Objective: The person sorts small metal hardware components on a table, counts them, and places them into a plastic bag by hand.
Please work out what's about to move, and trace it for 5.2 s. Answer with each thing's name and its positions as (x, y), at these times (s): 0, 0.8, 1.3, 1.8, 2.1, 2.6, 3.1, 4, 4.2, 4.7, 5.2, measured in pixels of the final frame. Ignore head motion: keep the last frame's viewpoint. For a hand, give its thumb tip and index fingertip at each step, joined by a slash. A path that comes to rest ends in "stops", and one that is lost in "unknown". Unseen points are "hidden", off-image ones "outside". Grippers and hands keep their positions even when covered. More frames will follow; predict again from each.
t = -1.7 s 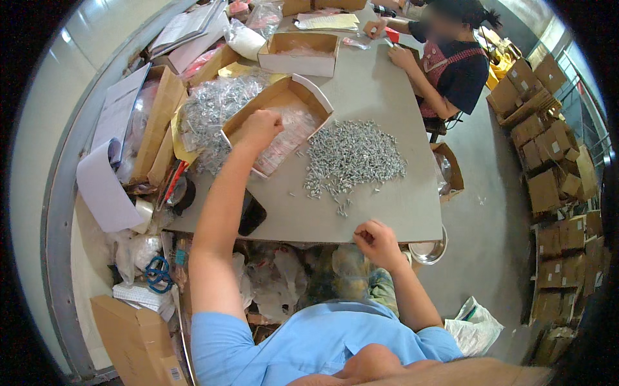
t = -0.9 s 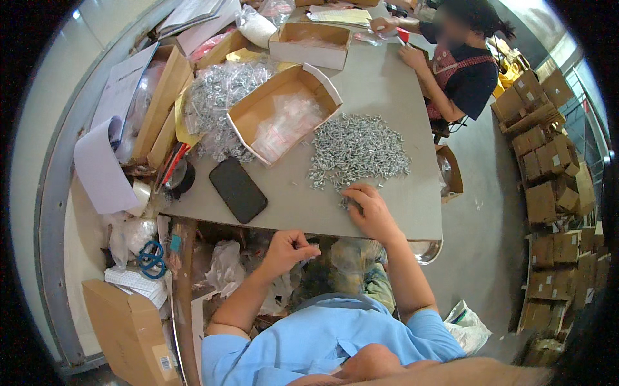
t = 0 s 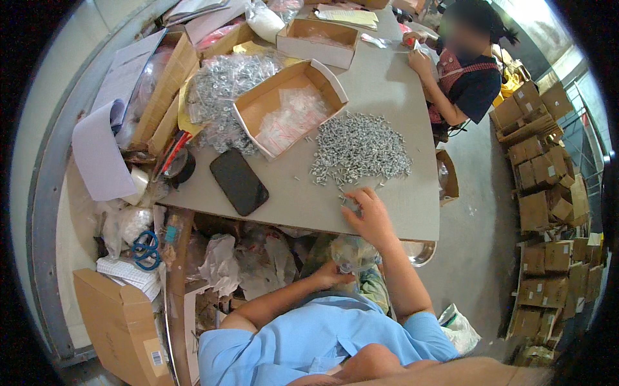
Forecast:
right hand: (347, 211)/(348, 200) (338, 190)/(342, 178) (335, 191)/(340, 182) (341, 219)/(342, 216) (356, 191)/(359, 179) (350, 195)/(353, 183) (350, 195)/(353, 183) (377, 186)/(381, 178) (371, 180)/(376, 173) (373, 192)/(376, 187) (368, 209)/(369, 199)

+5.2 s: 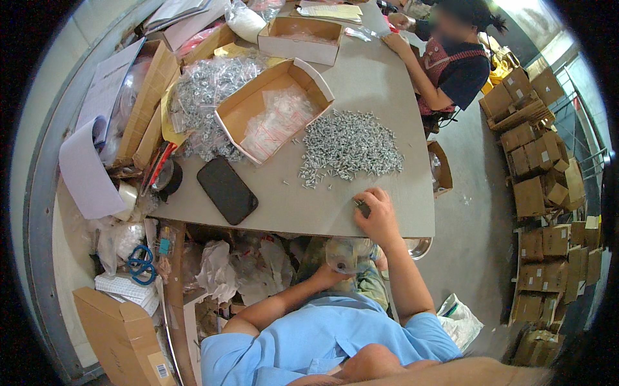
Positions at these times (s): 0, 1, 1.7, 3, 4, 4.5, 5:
small clear zip bag: (341, 270) (312, 269) (332, 268) hidden hidden hidden hidden
small clear zip bag: hidden hidden hidden hidden (287, 207) (310, 228) (325, 231)
left hand: (353, 276)/(348, 266) (320, 287)/(320, 270) (327, 264)/(325, 261) (268, 116)/(264, 114) (297, 208)/(292, 202) (306, 222)/(305, 218) (321, 220)/(325, 215)
right hand: (359, 209)/(360, 198) (324, 275)/(319, 268) (335, 267)/(338, 261) (327, 190)/(343, 159) (361, 209)/(373, 189) (386, 193)/(387, 189) (360, 199)/(363, 196)

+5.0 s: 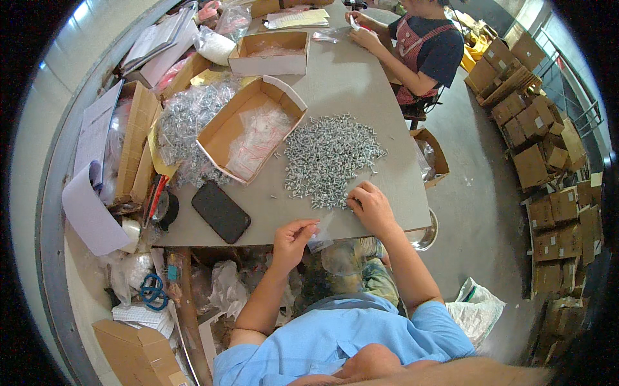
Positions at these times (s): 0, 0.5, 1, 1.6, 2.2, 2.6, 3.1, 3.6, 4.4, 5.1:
small clear zip bag: (318, 237) (312, 232) (312, 236) (343, 212) (339, 213) (338, 215) (328, 208) (311, 235) (346, 277) (348, 277)
left hand: (313, 228)/(316, 222) (307, 223)/(313, 218) (307, 224)/(313, 221) (345, 209)/(343, 203) (338, 211)/(338, 205) (337, 208)/(336, 203) (322, 203)/(324, 200) (309, 224)/(305, 225) (351, 282)/(349, 271) (357, 279)/(355, 271)
right hand: (350, 201)/(352, 198) (363, 186)/(363, 183) (392, 184)/(393, 182) (358, 188)/(355, 182) (352, 179)/(354, 177) (351, 186)/(350, 180) (368, 188)/(370, 185) (367, 210)/(364, 196) (353, 216)/(353, 205) (340, 213)/(343, 204)

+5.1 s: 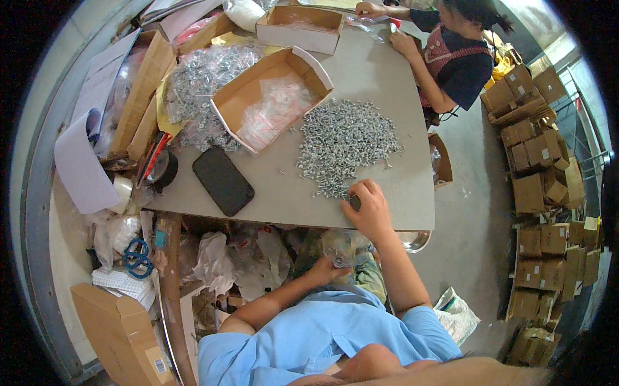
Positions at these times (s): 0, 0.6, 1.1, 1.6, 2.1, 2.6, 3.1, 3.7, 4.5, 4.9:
small clear zip bag: (341, 267) (343, 266) (343, 266) (343, 267) (343, 267) (343, 266) (343, 267) (342, 266) (328, 265) (308, 266)
left hand: (351, 271)/(349, 262) (352, 268)/(349, 260) (352, 269)/(350, 261) (351, 269)/(348, 263) (352, 270)/(349, 262) (352, 269)/(349, 261) (352, 269)/(347, 261) (352, 268)/(347, 262) (336, 271)/(334, 259) (322, 283)/(329, 256)
right hand: (348, 201)/(353, 192) (352, 212)/(354, 205) (350, 198)/(351, 185) (355, 202)/(357, 188) (357, 204)/(358, 196) (343, 201)/(345, 191) (342, 222)/(343, 213) (342, 207)/(346, 200) (346, 237)/(347, 232) (319, 276)/(317, 269)

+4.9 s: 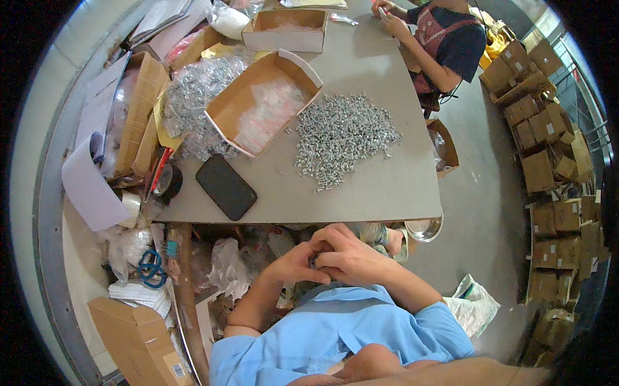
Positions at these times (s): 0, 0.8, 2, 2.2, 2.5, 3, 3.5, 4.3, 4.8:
small clear zip bag: (314, 262) (281, 219) hidden hidden hidden hidden hidden hidden hidden
small clear zip bag: hidden hidden (266, 126) (295, 202) (316, 254) (342, 264) (352, 262) (356, 263) (358, 262)
small bunch of silver screws: hidden hidden hidden (341, 183) (352, 198) (360, 198) (361, 201) (364, 206) (360, 206)
left hand: (330, 279)/(335, 252) (271, 203)/(269, 207) (270, 125)/(272, 119) (297, 193)/(293, 191) (319, 255)/(319, 252) (348, 269)/(345, 263) (360, 265)/(355, 256) (364, 265)/(360, 259) (365, 265)/(362, 258)
right hand: (326, 272)/(323, 265) (348, 235)/(353, 231) (360, 191)/(356, 176) (345, 191)/(335, 172) (361, 214)/(359, 192) (365, 208)/(362, 188) (361, 203)/(358, 193) (366, 209)/(367, 203) (359, 214)/(358, 200)

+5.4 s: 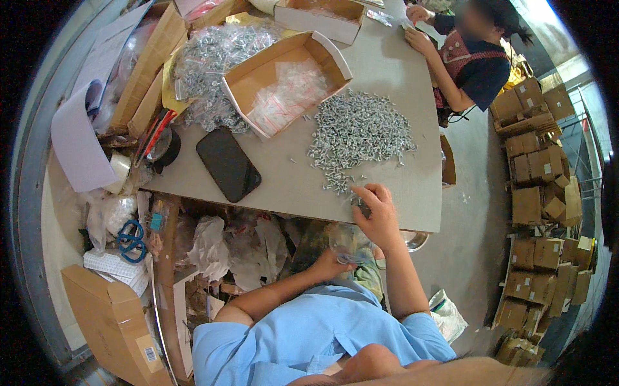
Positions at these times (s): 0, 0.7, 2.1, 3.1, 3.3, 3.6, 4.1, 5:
small bunch of silver screws: (362, 206) (360, 206) (359, 206) (361, 202) (362, 202) (364, 207) (363, 209) (367, 227)
right hand: (360, 206)/(358, 192) (356, 206)/(353, 197) (352, 204)/(357, 202) (354, 199)/(353, 190) (354, 201)/(355, 192) (356, 207)/(359, 200) (359, 213)/(363, 195) (358, 226)/(359, 218)

